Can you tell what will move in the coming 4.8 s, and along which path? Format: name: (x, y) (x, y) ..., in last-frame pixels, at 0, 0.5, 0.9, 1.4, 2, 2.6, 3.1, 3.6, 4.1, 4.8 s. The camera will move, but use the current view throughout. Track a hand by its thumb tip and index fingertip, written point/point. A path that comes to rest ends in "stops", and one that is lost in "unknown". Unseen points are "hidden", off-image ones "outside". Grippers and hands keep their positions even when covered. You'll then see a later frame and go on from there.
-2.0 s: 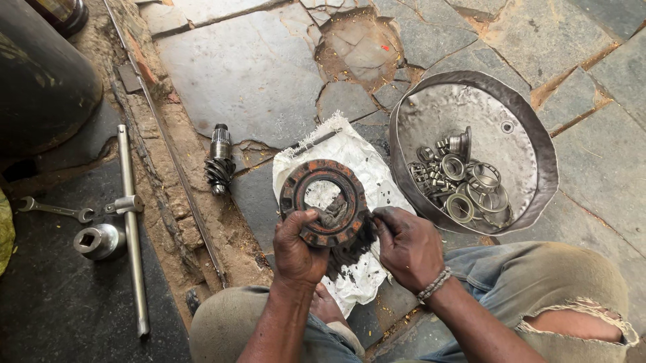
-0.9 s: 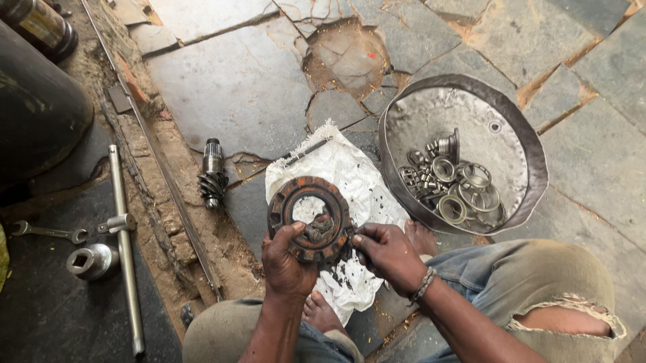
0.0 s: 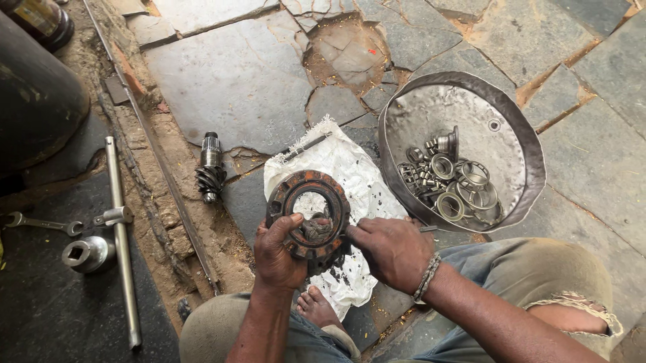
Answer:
rusty notched metal ring: (308, 215) (304, 212) (303, 209) (302, 212) (305, 209) (306, 212) (298, 210) (294, 210) (296, 213) (305, 215)
thin metal scraper tool: (352, 224) (352, 224) (351, 220) hidden hidden (352, 244) (339, 241) (352, 285) (352, 285) (345, 273)
dark greasy rag: (318, 230) (316, 223) (315, 221) (314, 223) (316, 221) (316, 224) (311, 222) (305, 223) (309, 224) (315, 227)
left hand: (294, 217)/(303, 196) (287, 213)/(296, 195) (291, 213)/(299, 195) (291, 217)/(299, 197) (292, 216)/(303, 198) (292, 216)/(301, 199) (290, 218)/(294, 196) (279, 216)/(291, 204) (290, 218)/(293, 199) (296, 219)/(303, 202)
right hand: (365, 248)/(352, 231) (357, 230)/(355, 225) (354, 225)/(353, 223) (349, 234)/(345, 231) (350, 235)/(346, 229) (355, 249)/(352, 254) (343, 246)/(338, 247) (330, 255)/(326, 264) (333, 248)/(329, 257) (350, 254)/(343, 246)

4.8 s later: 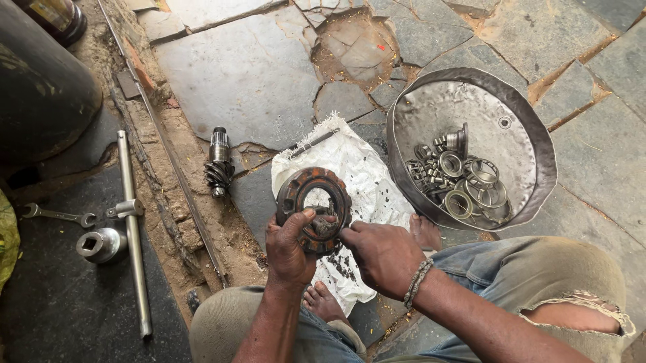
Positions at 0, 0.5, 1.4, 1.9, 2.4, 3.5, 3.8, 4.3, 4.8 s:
rusty notched metal ring: (314, 210) (314, 210) (316, 211) (314, 209) (313, 208) (308, 203) (315, 207) (330, 206) (306, 209)
thin metal scraper tool: (354, 269) (349, 260) hidden hidden hidden (351, 278) (371, 285) (393, 240) (344, 247)
dark greasy rag: (324, 222) (323, 221) (325, 222) (322, 220) (322, 218) (319, 212) (323, 216) (337, 210) (314, 215)
left hand: (306, 214)/(313, 197) (302, 211)/(311, 198) (286, 206)/(305, 189) (287, 206)/(305, 191) (288, 207)/(300, 190) (290, 208)/(299, 191) (296, 209)/(307, 189) (289, 199)/(313, 192) (269, 201)/(288, 188)
right hand: (358, 250)/(351, 242) (343, 252)/(343, 265) (349, 247)/(346, 249) (350, 248)/(349, 245) (342, 257)/(343, 258) (334, 249)/(328, 262) (363, 223)/(351, 232) (368, 220)/(367, 220) (348, 256)/(343, 247)

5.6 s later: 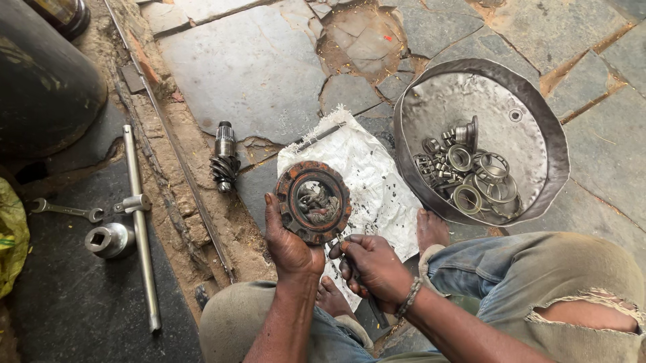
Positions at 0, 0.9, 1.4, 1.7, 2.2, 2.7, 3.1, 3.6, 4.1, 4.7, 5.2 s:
thin metal scraper tool: (361, 282) (360, 286) (359, 288) (359, 282) (343, 244) (347, 240) (350, 237) (353, 234) (347, 240) (353, 285) (352, 265)
dark greasy rag: (320, 209) (320, 210) (318, 209) (326, 211) (324, 210) (326, 212) (332, 216) (331, 210) (332, 211) (322, 208) (325, 210)
left hand: (266, 199)/(291, 182) (270, 201)/(293, 183) (262, 200)/(289, 188) (272, 200)/(299, 186) (273, 198)/(298, 181) (283, 200)/(306, 188) (297, 203)/(323, 202) (280, 197)/(306, 181) (285, 199)/(308, 181) (272, 203)/(300, 185) (276, 201)/(306, 185)
right hand: (342, 245)/(336, 257) (349, 244)/(349, 248) (339, 244)/(331, 259) (342, 240)/(338, 255) (343, 250)/(347, 253) (337, 248)/(346, 252) (339, 252)/(341, 257) (370, 246)/(360, 240) (357, 248)/(351, 242) (338, 256)/(337, 260) (337, 252)/(334, 253)

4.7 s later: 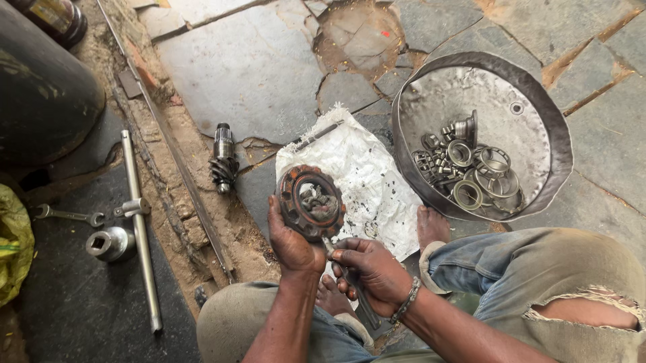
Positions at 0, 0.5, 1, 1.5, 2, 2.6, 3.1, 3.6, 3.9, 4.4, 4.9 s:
rusty notched metal ring: (310, 203) (312, 204) (317, 207) (326, 211) (331, 209) (333, 211) (335, 211) (338, 213) (338, 211) (357, 215) (329, 194)
thin metal scraper tool: (352, 282) (351, 262) (345, 252) (339, 243) (339, 233) (338, 220) (338, 217) (365, 250) (379, 268) (393, 195) (383, 231)
dark greasy rag: (320, 207) (323, 208) (330, 209) (337, 216) (338, 210) (339, 225) (341, 226) (345, 228) (349, 212) (363, 211) (332, 185)
left hand: (269, 202)/(297, 184) (274, 200)/(303, 183) (283, 200)/(309, 179) (293, 200)/(317, 190) (294, 197)/(324, 186) (301, 196)/(331, 185) (307, 195)/(334, 189) (304, 200)/(332, 194) (294, 199)/(329, 186) (333, 204)/(351, 186) (300, 194)/(316, 176)
right hand: (336, 254)/(336, 258) (336, 250)/(333, 251) (345, 244)/(332, 225) (349, 245)/(339, 239) (352, 236)/(344, 231) (350, 234)/(341, 210) (347, 233)/(346, 219) (353, 217)/(347, 218) (373, 218)/(366, 227) (383, 195)/(380, 198) (387, 225)/(385, 221)

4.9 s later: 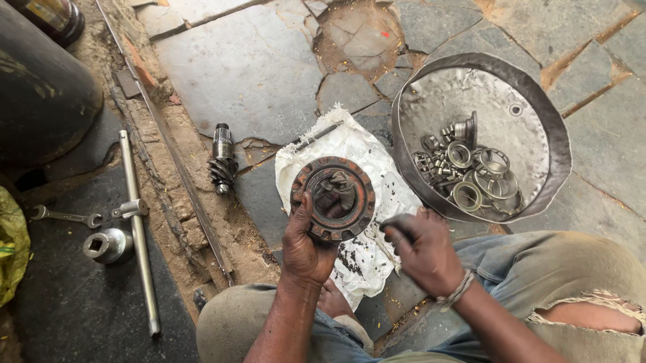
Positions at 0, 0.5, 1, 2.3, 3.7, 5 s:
rusty notched metal ring: (332, 199) (329, 200) (326, 202) (315, 198) (319, 201) (329, 208)
thin metal scraper tool: (387, 237) (376, 233) (366, 229) (353, 235) (360, 280) (396, 209)
dark greasy rag: (335, 190) (336, 191) (331, 192) (320, 188) (323, 192) (344, 206)
left hand: (303, 199)/(319, 180) (308, 200)/(317, 183) (301, 200)/(313, 183) (297, 199)/(300, 184) (301, 202)/(308, 192) (336, 212)/(332, 201)
right hand: (390, 231)/(388, 227) (372, 232)/(368, 231) (369, 235)/(365, 232) (358, 246)/(354, 246) (346, 242)/(339, 252) (368, 210)/(367, 209)

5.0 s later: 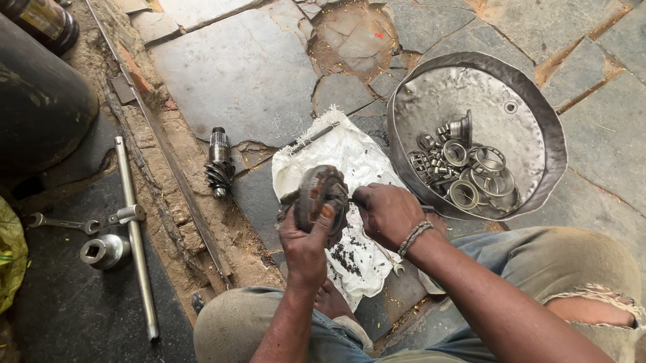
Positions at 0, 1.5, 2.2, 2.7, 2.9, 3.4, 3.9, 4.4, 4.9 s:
rusty notched metal ring: (322, 205) (341, 214) (335, 212) (340, 218) (338, 217) (335, 220) (330, 214) (320, 215) (330, 217)
thin metal scraper tool: (389, 204) hidden hidden (421, 216) (407, 228) hidden hidden hidden (349, 202)
dark greasy rag: (337, 202) (351, 209) (346, 211) (344, 218) (346, 211) (344, 217) (335, 210) (339, 224) (343, 237)
left hand: (329, 208)/(325, 198) (312, 205)/(336, 196) (296, 196)/(331, 204) (308, 199)/(335, 205) (305, 206)/(328, 210) (307, 201)/(330, 206) (299, 200)/(322, 203) (293, 200)/(315, 206) (301, 202)/(322, 212)
right hand: (361, 205)/(360, 204) (360, 205)/(361, 189) (367, 202)/(366, 195) (349, 220)/(351, 206) (347, 249)/(339, 235) (344, 255)/(341, 247) (334, 238)/(336, 239) (328, 227)/(328, 228) (353, 205)/(355, 208)

